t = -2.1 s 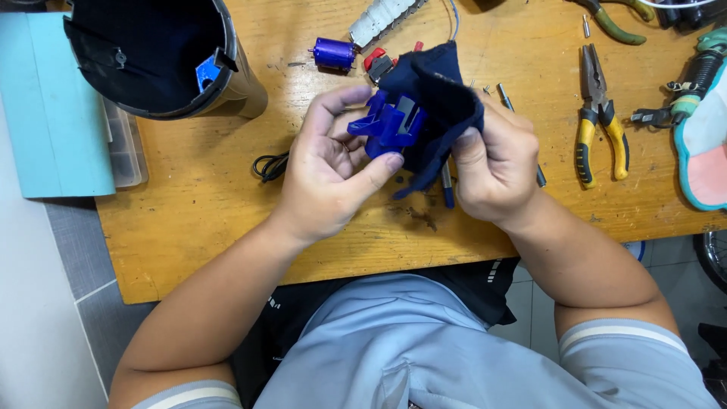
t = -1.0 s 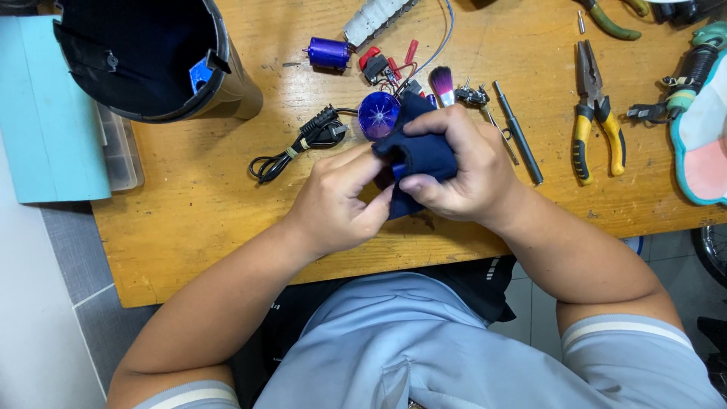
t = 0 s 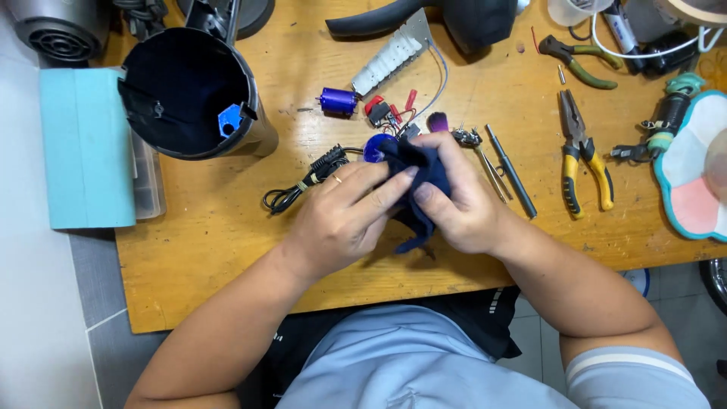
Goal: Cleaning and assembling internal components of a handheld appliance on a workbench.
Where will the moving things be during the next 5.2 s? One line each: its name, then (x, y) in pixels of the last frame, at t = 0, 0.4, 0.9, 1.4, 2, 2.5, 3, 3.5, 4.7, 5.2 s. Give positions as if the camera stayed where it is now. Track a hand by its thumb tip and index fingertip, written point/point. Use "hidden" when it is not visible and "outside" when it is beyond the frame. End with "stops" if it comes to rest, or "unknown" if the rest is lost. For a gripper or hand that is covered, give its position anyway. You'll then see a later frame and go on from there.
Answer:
blue plastic motor mount: hidden hidden hidden (398, 181) (400, 185) (401, 210) (401, 195) (395, 184) (386, 174) (389, 174)
dark navy cloth: (418, 184) (413, 189) (416, 178) (420, 161) (422, 175) (419, 184) (422, 186) (424, 179) (414, 169) (416, 165)
left hand: (402, 194)/(415, 168) (397, 198)/(397, 180) (395, 191)/(392, 170) (389, 181)/(391, 157) (401, 190)/(401, 171) (401, 191)/(406, 182) (399, 196)/(403, 183) (392, 193)/(399, 171) (391, 190)/(391, 161) (391, 188)/(391, 158)
right hand: (423, 186)/(414, 148) (407, 211)/(403, 155) (408, 210)/(412, 156) (413, 199)/(420, 148) (420, 200)/(413, 148) (425, 219)/(415, 147) (427, 221)/(418, 147) (416, 222)/(431, 156) (401, 206)/(413, 158) (401, 202)/(420, 146)

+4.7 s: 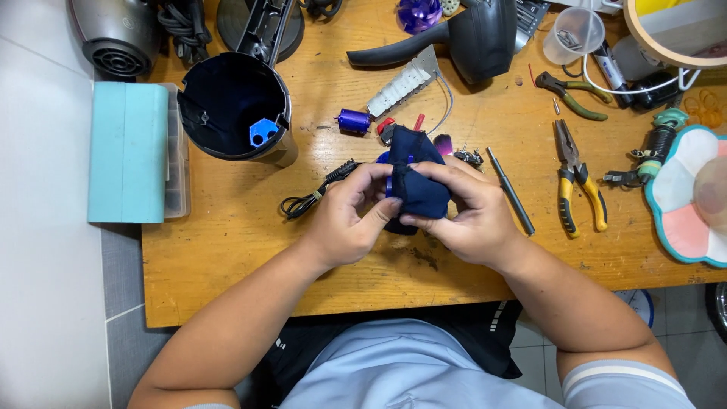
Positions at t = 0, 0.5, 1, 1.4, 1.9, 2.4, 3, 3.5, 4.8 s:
dark navy cloth: (418, 182) (420, 178) (421, 180) (422, 183) (423, 182) (422, 181) (434, 180) (432, 176) (428, 174)
left hand: (397, 200)/(398, 175) (397, 198)/(398, 171) (397, 200)/(399, 173) (398, 202)/(401, 174) (398, 199)/(400, 171) (396, 199)/(396, 172) (397, 203)/(396, 172) (390, 190)/(391, 162) (386, 186)/(390, 157)
right hand: (406, 215)/(417, 172) (406, 212)/(424, 161) (405, 215)/(429, 170) (404, 215)/(429, 174) (403, 213)/(431, 173) (405, 213)/(426, 169) (407, 210)/(440, 178) (415, 196)/(418, 192) (437, 189)/(430, 177)

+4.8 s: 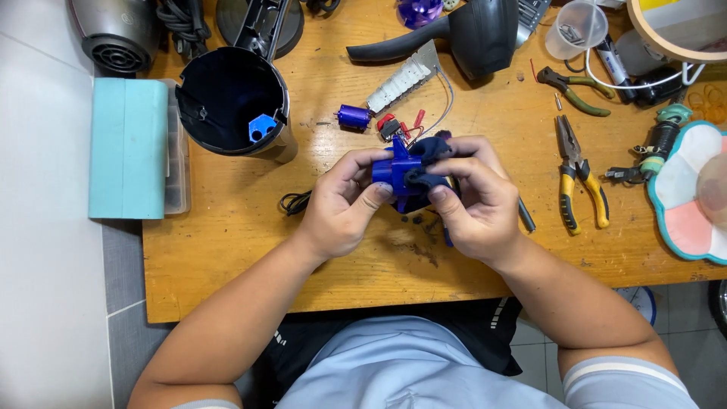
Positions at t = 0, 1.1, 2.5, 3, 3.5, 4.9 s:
blue plastic motor mount: (400, 175) (413, 193) (408, 192) (409, 205) (404, 186) (403, 195)
dark navy cloth: (428, 170) (428, 177) (401, 226) (402, 244) (409, 229) (393, 233)
left hand: (386, 183)/(390, 153) (403, 201)/(409, 171) (397, 188)/(408, 164) (394, 179)/(401, 205) (386, 170)/(403, 167) (389, 171)/(399, 172)
right hand: (437, 186)/(430, 174) (431, 217)/(413, 193) (408, 223)/(387, 184) (414, 242)/(391, 206) (420, 214)/(393, 181) (398, 234)/(385, 181)

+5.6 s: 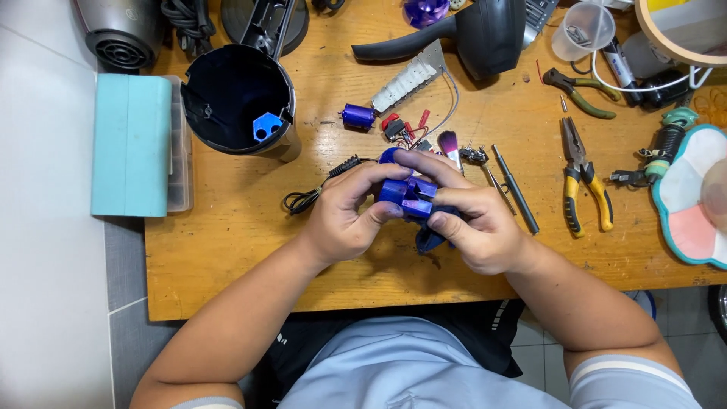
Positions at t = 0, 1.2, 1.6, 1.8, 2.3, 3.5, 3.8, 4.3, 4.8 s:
blue plastic motor mount: (409, 198) (382, 177) (389, 181) (397, 181) (391, 172) (395, 185) (385, 178) (387, 183) (390, 188)
dark navy cloth: (431, 231) (459, 190) (423, 189) (423, 192) (475, 152) (487, 144) (491, 136) (404, 176) (415, 173)
left hand: (404, 203)/(406, 170) (360, 153)/(383, 163) (371, 152)/(391, 156) (381, 162)/(395, 160) (372, 154)/(390, 154) (375, 169)/(390, 159) (368, 176)/(376, 164) (375, 171)/(389, 166) (388, 176)/(397, 163)
right hand: (426, 221)/(402, 208) (452, 212)/(445, 180) (415, 208)/(412, 178) (413, 216)/(406, 174) (461, 173)/(467, 150) (544, 149)/(521, 138) (550, 151)/(534, 180) (426, 218)/(438, 182) (425, 247)/(439, 254)

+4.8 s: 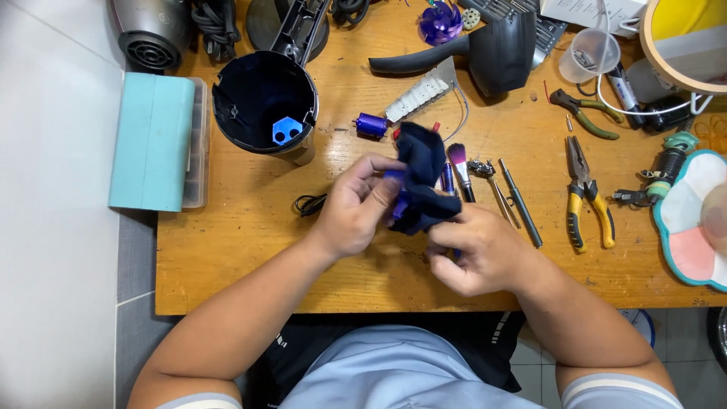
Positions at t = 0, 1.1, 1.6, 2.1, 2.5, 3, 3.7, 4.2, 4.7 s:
blue plastic motor mount: (399, 195) (410, 205) (402, 196) (402, 187) (402, 180) (402, 168) (410, 188) (423, 199) (426, 195)
dark navy cloth: (424, 182) (433, 194) (427, 186) (428, 191) (436, 183) (431, 182) (435, 206) (448, 208) (455, 186)
left hand: (397, 184)/(406, 172) (408, 210)/(408, 182) (409, 205)/(404, 182) (415, 206)/(416, 196) (408, 198)/(415, 196) (390, 184)/(403, 164) (411, 208)/(415, 182) (416, 219)/(422, 199) (414, 213)/(425, 198)
right hand: (431, 254)/(445, 262) (425, 252)/(441, 263) (431, 254)/(453, 262) (445, 248)/(472, 251) (478, 224)/(492, 224) (431, 234)/(450, 240) (472, 240)/(477, 236) (475, 255)/(478, 251) (504, 244)/(485, 239)

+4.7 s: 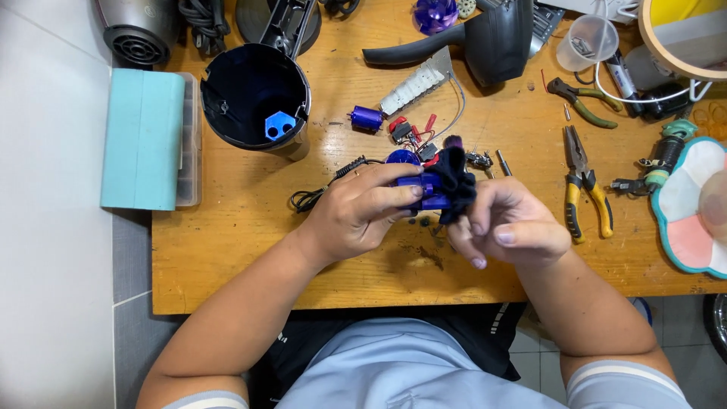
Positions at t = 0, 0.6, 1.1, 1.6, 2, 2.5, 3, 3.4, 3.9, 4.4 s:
blue plastic motor mount: (425, 191) (424, 188) (425, 188) (413, 189) (415, 186) (414, 185) (413, 181) (415, 190) (415, 195) (417, 188)
dark navy cloth: (454, 182) (448, 170) (441, 166) (438, 212) (450, 191) (444, 188) (443, 192) (436, 209) (436, 209) (454, 187)
left hand: (413, 209)/(424, 194) (409, 206)/(423, 194) (411, 206)/(420, 185) (399, 192)/(411, 170) (402, 192)/(410, 168) (401, 194)/(407, 165) (402, 196)/(404, 165) stops
right hand: (504, 239)/(485, 235) (499, 238)/(465, 229) (485, 244)/(463, 227) (436, 238)/(444, 215) (437, 213)/(465, 215) (432, 209)/(452, 188) (431, 211)/(448, 151) (435, 215)/(436, 164) (431, 216)/(423, 170) (444, 211)/(464, 180)

